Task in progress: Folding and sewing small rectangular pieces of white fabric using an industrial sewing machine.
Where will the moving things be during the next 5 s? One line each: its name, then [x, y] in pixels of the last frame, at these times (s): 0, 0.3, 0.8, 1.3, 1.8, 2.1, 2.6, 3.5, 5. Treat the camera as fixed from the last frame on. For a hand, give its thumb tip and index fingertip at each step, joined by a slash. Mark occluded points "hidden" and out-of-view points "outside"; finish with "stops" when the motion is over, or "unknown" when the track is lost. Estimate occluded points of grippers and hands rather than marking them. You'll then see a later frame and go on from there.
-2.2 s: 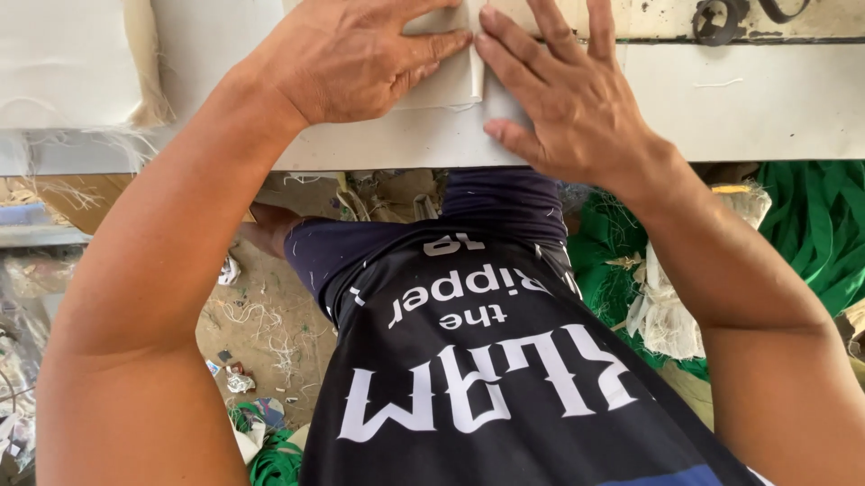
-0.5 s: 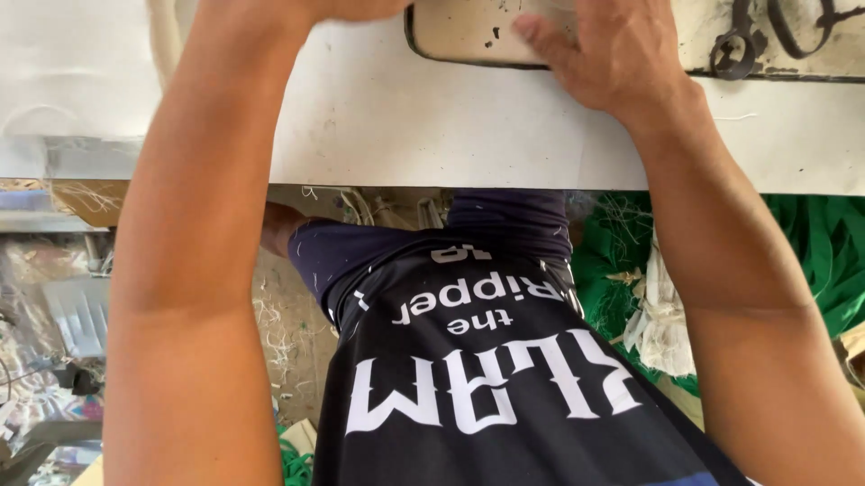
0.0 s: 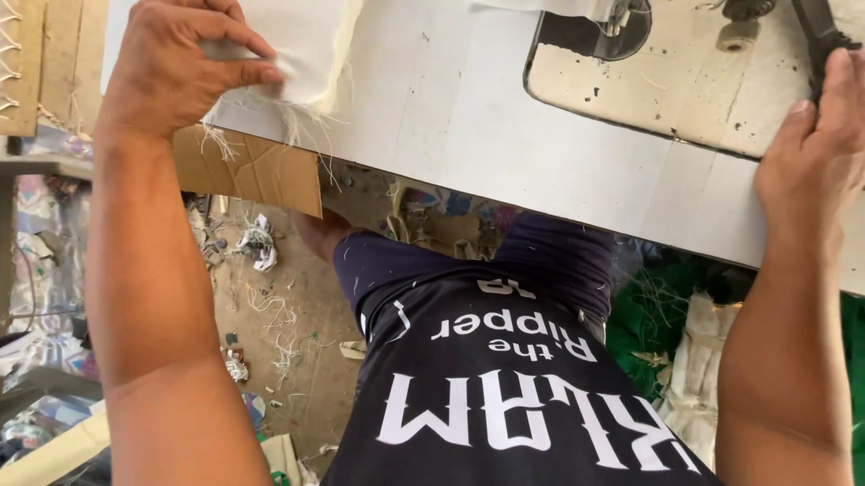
white fabric piece: [277, 38] [281, 37] [517, 122] [513, 128] [516, 132] [481, 149] [518, 121] [501, 103] [500, 109]
left hand: [288, 82]/[271, 52] [265, 22]/[246, 19] [520, 250]/[516, 187] [432, 206]/[438, 208] [434, 270]/[420, 236] [446, 386]/[398, 366] [506, 185]/[517, 160] [470, 190]/[477, 187] [467, 181]/[438, 177]
right hand: [812, 100]/[848, 54] [806, 101]/[839, 61] [549, 243]/[562, 202] [549, 220]/[556, 213] [549, 215]/[557, 214] [559, 217]/[564, 208] [664, 289]/[687, 308] [570, 188]/[578, 197] [568, 180]/[584, 193]

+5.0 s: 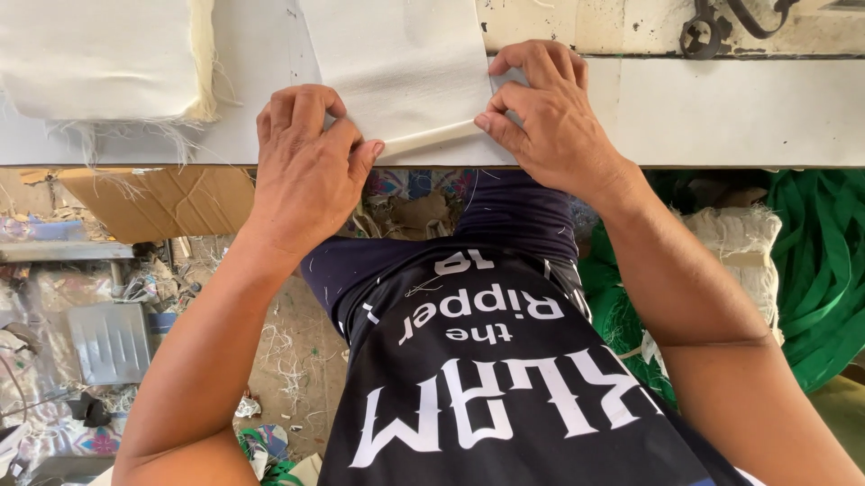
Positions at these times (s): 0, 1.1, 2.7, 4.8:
left hand: [379, 147]/[349, 151] [470, 116]/[448, 120] [451, 80]/[475, 51] unknown
right hand: [478, 117]/[500, 127] [482, 24]/outside [499, 102]/[486, 50] [518, 102]/[522, 94]

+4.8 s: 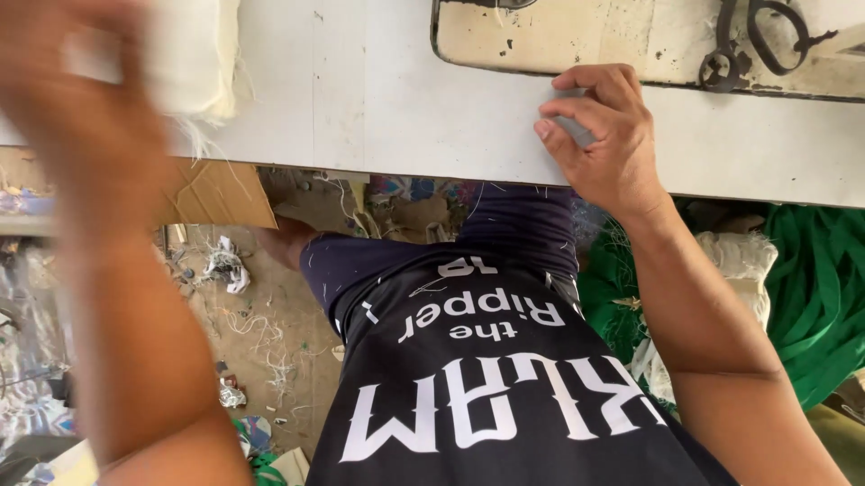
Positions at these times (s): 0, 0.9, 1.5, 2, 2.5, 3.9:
right hand: [540, 120]/[544, 112] [474, 149]/[484, 146] [470, 159]/[484, 142] [446, 147]/[455, 145] [632, 339]/[633, 337] [491, 146]/[508, 146]

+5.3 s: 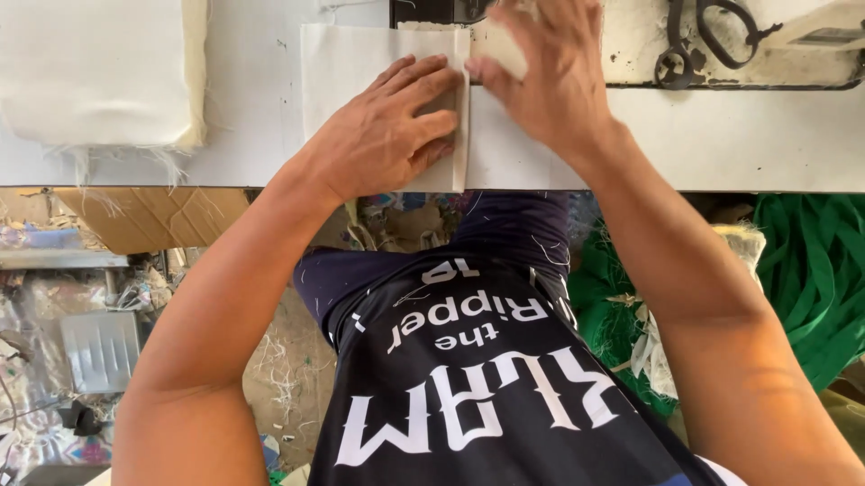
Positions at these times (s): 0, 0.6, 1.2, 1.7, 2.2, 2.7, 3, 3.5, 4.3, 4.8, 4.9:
white fabric piece: [381, 105] [385, 66] [387, 67] [385, 28] [389, 45] [394, 45] outside outside outside stops
white fabric piece: [95, 65] [95, 65] [95, 65] [95, 65] [95, 65] [95, 65] [95, 65] [95, 65] [95, 17] [297, 92] [345, 115]
left hand: [453, 145]/[442, 133] [461, 101]/[450, 84] [457, 104]/[457, 76] [456, 97]/[467, 74] [451, 125]/[465, 110] [445, 155]/[460, 129] [450, 124]/[458, 89] [436, 20]/outside [145, 103]/[133, 95] [319, 124]/[312, 127] [384, 153]/[383, 150]
right hand: [468, 73]/[487, 35] [472, 74]/[476, 20] [477, 76]/[471, 15] [483, 80]/[471, 22] [485, 139]/[469, 89] [477, 167]/[464, 120] [468, 128]/[462, 85] [484, 39]/outside [515, 23]/outside [501, 100]/[501, 73] [465, 181]/[458, 152]

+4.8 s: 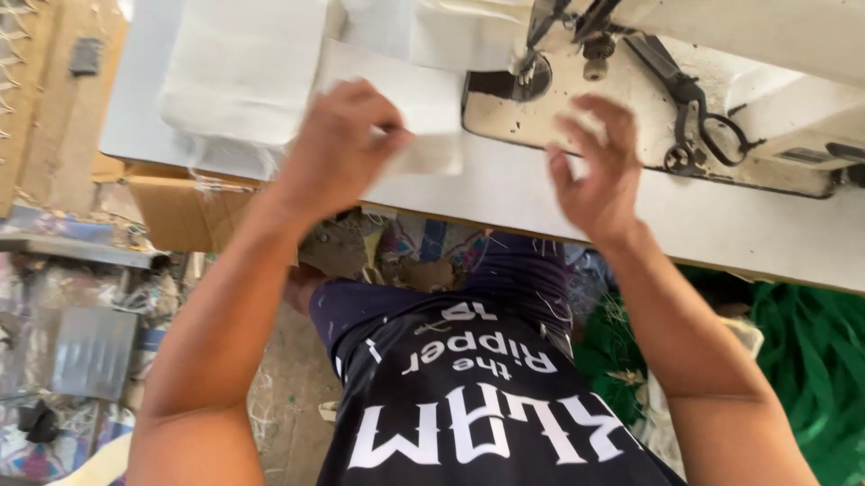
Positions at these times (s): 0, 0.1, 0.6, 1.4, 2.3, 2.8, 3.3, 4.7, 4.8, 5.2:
white fabric piece: [392, 108] [421, 135] [449, 147] [461, 140] [452, 135] [449, 130] [452, 130] [450, 116] [451, 112] [458, 96]
left hand: [404, 133]/[396, 136] [447, 168]/[444, 168] [429, 218]/[431, 209] [424, 210]/[437, 205] [443, 208]/[437, 202] [438, 189]/[418, 194] [436, 192]/[448, 171] [504, 142]/[497, 132] [509, 137]/[496, 130] [491, 155]/[500, 151]
right hand: [550, 140]/[552, 121] [511, 199]/[509, 174] [497, 224]/[498, 209] [490, 261]/[503, 255] [496, 198]/[498, 190] [504, 178]/[521, 188] [498, 181]/[523, 179] [510, 144]/[526, 94] [512, 140]/[528, 93] [528, 186]/[517, 144]

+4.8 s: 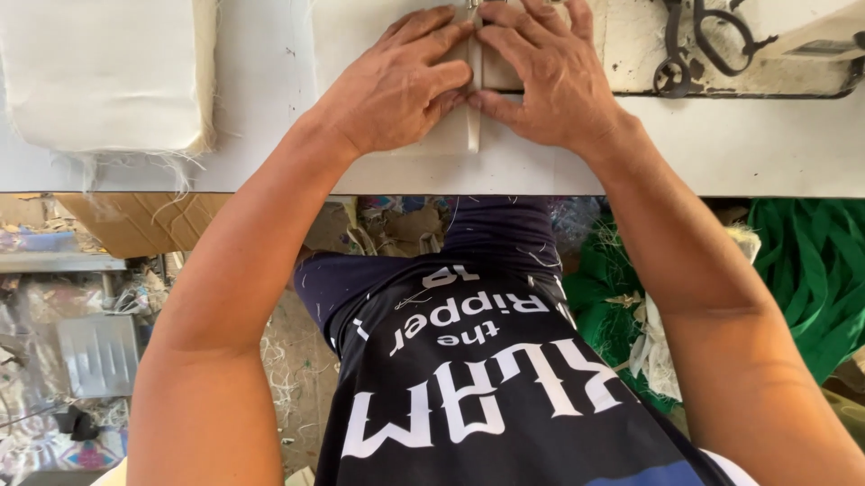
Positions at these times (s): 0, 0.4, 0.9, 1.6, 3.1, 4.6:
white fabric piece: [392, 70] [394, 50] [393, 59] [398, 43] outside hidden
white fabric piece: [105, 68] [105, 68] [105, 68] [105, 68] [139, 56] [408, 99]
left hand: [466, 93]/[449, 86] [449, 121]/[458, 113] [431, 129]/[485, 114] [442, 138]/[470, 122] [146, 121]/[131, 106] [412, 196]/[408, 183]
right hand: [471, 95]/[482, 29] [497, 155]/[478, 100] [491, 190]/[481, 118] [475, 182]/[474, 120] [668, 21]/outside [457, 189]/[455, 176]

